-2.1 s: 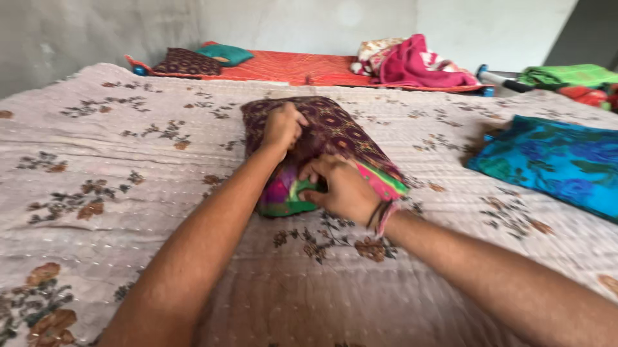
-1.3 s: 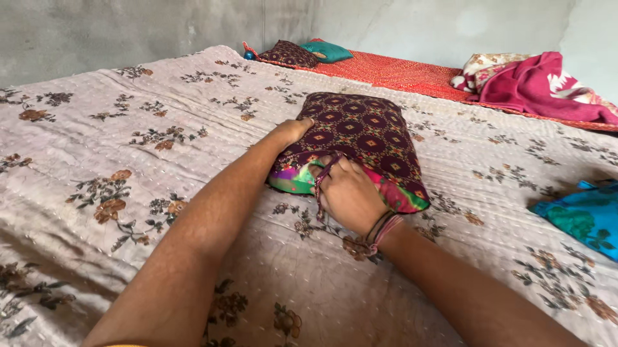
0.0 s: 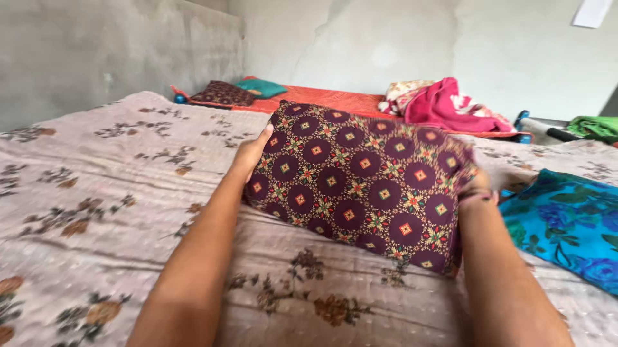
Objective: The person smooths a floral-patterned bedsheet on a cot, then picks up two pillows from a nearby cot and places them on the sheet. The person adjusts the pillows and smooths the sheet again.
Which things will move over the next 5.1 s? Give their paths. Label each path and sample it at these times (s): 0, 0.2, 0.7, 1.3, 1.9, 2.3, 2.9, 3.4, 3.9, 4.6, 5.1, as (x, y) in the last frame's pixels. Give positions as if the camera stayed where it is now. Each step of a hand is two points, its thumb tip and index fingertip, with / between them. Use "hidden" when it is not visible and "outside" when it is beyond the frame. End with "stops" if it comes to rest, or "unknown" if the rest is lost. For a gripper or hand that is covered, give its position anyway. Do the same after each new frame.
purple patterned pillowcase: (357, 179) (337, 197) (334, 187) (331, 182) (323, 195) (310, 182) (260, 165) (276, 168) (277, 165) (261, 164) (252, 171)
green and pink embroidered pillow: hidden hidden hidden hidden (358, 189) (357, 186) (366, 176) (365, 178) (363, 174) (356, 179) (366, 185)
left hand: (272, 124)/(267, 137) (259, 133)/(257, 147) (227, 96)/(234, 101) (225, 143)/(221, 153) (235, 169)/(216, 175) (218, 141)/(208, 150) (163, 140)/(150, 147) (196, 190)/(207, 148) (187, 157)/(191, 154) (180, 145)/(186, 136) (316, 143)/(308, 136)
right hand: (456, 134)/(445, 138) (439, 161)/(428, 167) (455, 137)/(446, 140) (443, 165)/(446, 170) (437, 197)/(422, 212) (421, 184)/(409, 191) (411, 171)/(412, 188) (376, 225)/(371, 169) (390, 184)/(381, 156) (415, 204)/(399, 180) (393, 150)/(408, 168)

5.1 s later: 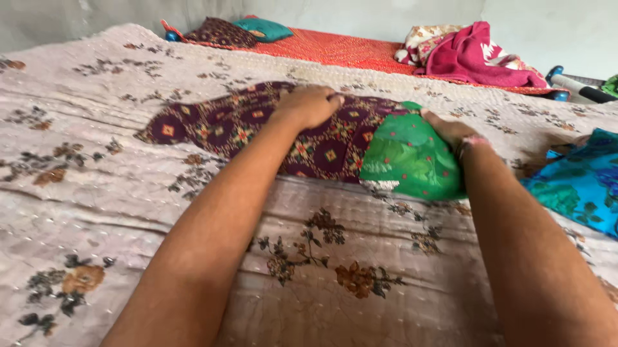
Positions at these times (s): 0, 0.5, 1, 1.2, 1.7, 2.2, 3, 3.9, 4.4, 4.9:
purple patterned pillowcase: (266, 127) (279, 120) (272, 109) (276, 111) (293, 115) (237, 121) (237, 127) (249, 122) (207, 109) (184, 118)
green and pink embroidered pillow: (391, 151) (389, 110) (415, 143) (414, 147) (407, 144) (361, 136) (358, 143) (358, 125) (328, 121) (331, 135)
left hand: (340, 99)/(330, 91) (341, 54)/(329, 34) (409, 33)/(386, 31) (359, 16)/(347, 23) (196, 4)/(214, 18) (122, 57)/(129, 62) (344, 128)/(331, 101) (195, 130)/(188, 122) (123, 110)/(127, 109) (220, 143)/(228, 103)
right hand: (426, 113)/(437, 136) (442, 83)/(510, 52) (501, 25)/(508, 30) (480, 26)/(492, 47) (466, 37)/(476, 43) (458, 54)/(461, 55) (362, 125)/(368, 117) (367, 152)/(368, 109) (361, 159)/(360, 119) (327, 177)/(317, 132)

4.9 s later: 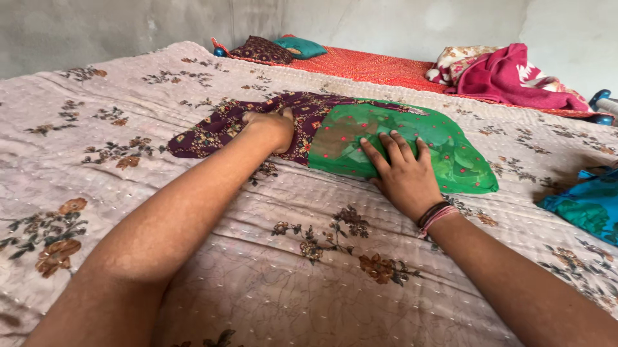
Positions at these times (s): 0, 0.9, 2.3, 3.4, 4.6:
purple patterned pillowcase: (249, 123) (232, 127) stops
green and pink embroidered pillow: (377, 143) (388, 151) (393, 156) (346, 169) (350, 168)
left hand: (273, 147)/(281, 112) (196, 116)/(189, 114) (308, 112)/(305, 114) (373, 129)/(369, 106) (342, 119)/(339, 102)
right hand: (370, 182)/(364, 139) (414, 187)/(407, 146) (489, 153)/(479, 155) (390, 145)/(392, 123) (405, 135)/(419, 128)

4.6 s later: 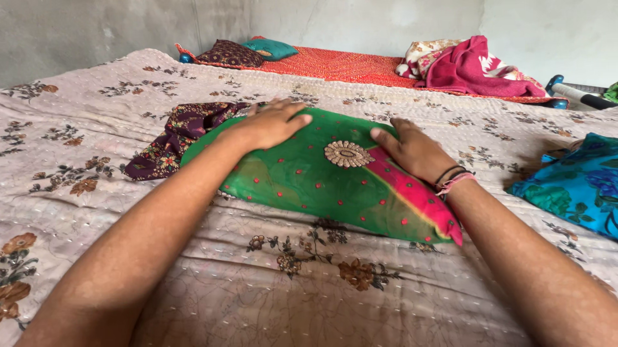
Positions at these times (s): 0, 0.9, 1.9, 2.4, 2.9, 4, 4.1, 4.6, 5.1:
green and pink embroidered pillow: (323, 172) (331, 174) (381, 128) (374, 137) (401, 139) (370, 150) (366, 159) (364, 159) (356, 162)
left hand: (311, 123)/(307, 105) (264, 116)/(238, 119) (237, 41)/(243, 40) (344, 61)/(330, 32) (390, 81)/(355, 59) (278, 116)/(261, 109) (279, 128)/(266, 124) (325, 198)/(347, 137) (327, 178)/(353, 139)
right hand: (374, 135)/(388, 127) (419, 144)/(411, 154) (561, 51)/(560, 30) (499, 58)/(500, 72) (416, 86)/(436, 65) (457, 137)/(448, 152) (448, 145)/(443, 165) (370, 208)/(365, 143) (392, 186)/(386, 144)

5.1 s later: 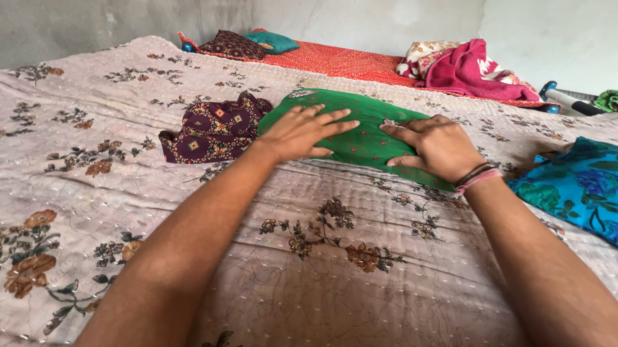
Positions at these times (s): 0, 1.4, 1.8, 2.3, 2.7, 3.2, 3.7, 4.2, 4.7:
purple patterned pillowcase: (214, 129) (214, 129) (214, 129) (228, 125) (282, 98) (340, 87) (364, 104) (340, 99) (343, 108)
green and pink embroidered pillow: (357, 135) (340, 201) (352, 204) (352, 212) stops
left hand: (327, 158)/(353, 120) (292, 116)/(292, 128) (280, 115)/(282, 128) (255, 134)/(248, 122) (291, 77)/(294, 76) (322, 40)/(321, 23) (357, 90)/(355, 91) (279, 71)/(284, 69) (303, 101)/(299, 107)
right hand: (388, 165)/(384, 126) (415, 117)/(420, 119) (397, 120)/(396, 123) (411, 127)/(411, 116) (343, 90)/(334, 65) (395, 76)/(393, 73) (386, 86)/(389, 84) (391, 97)/(400, 99) (412, 96)/(410, 98)

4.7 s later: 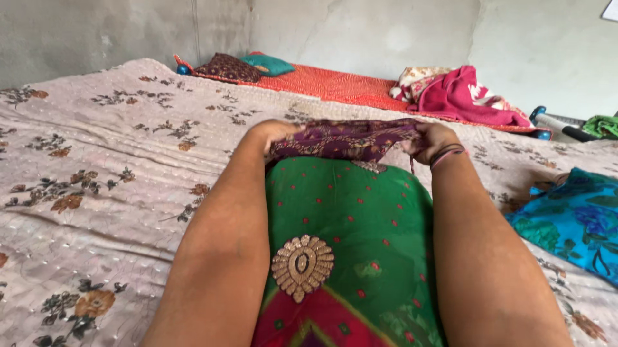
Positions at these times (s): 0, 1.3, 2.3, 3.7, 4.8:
purple patterned pillowcase: (343, 142) (331, 134) (327, 128) (352, 123) (338, 136)
left hand: (300, 129)/(296, 134) (333, 107)/(336, 99) (252, 94)/(268, 87) (315, 108)/(315, 107) (304, 152)/(305, 154)
right hand: (413, 126)/(411, 129) (345, 111)/(342, 106) (385, 133)/(379, 134) (411, 143)/(406, 139) (371, 156)/(362, 154)

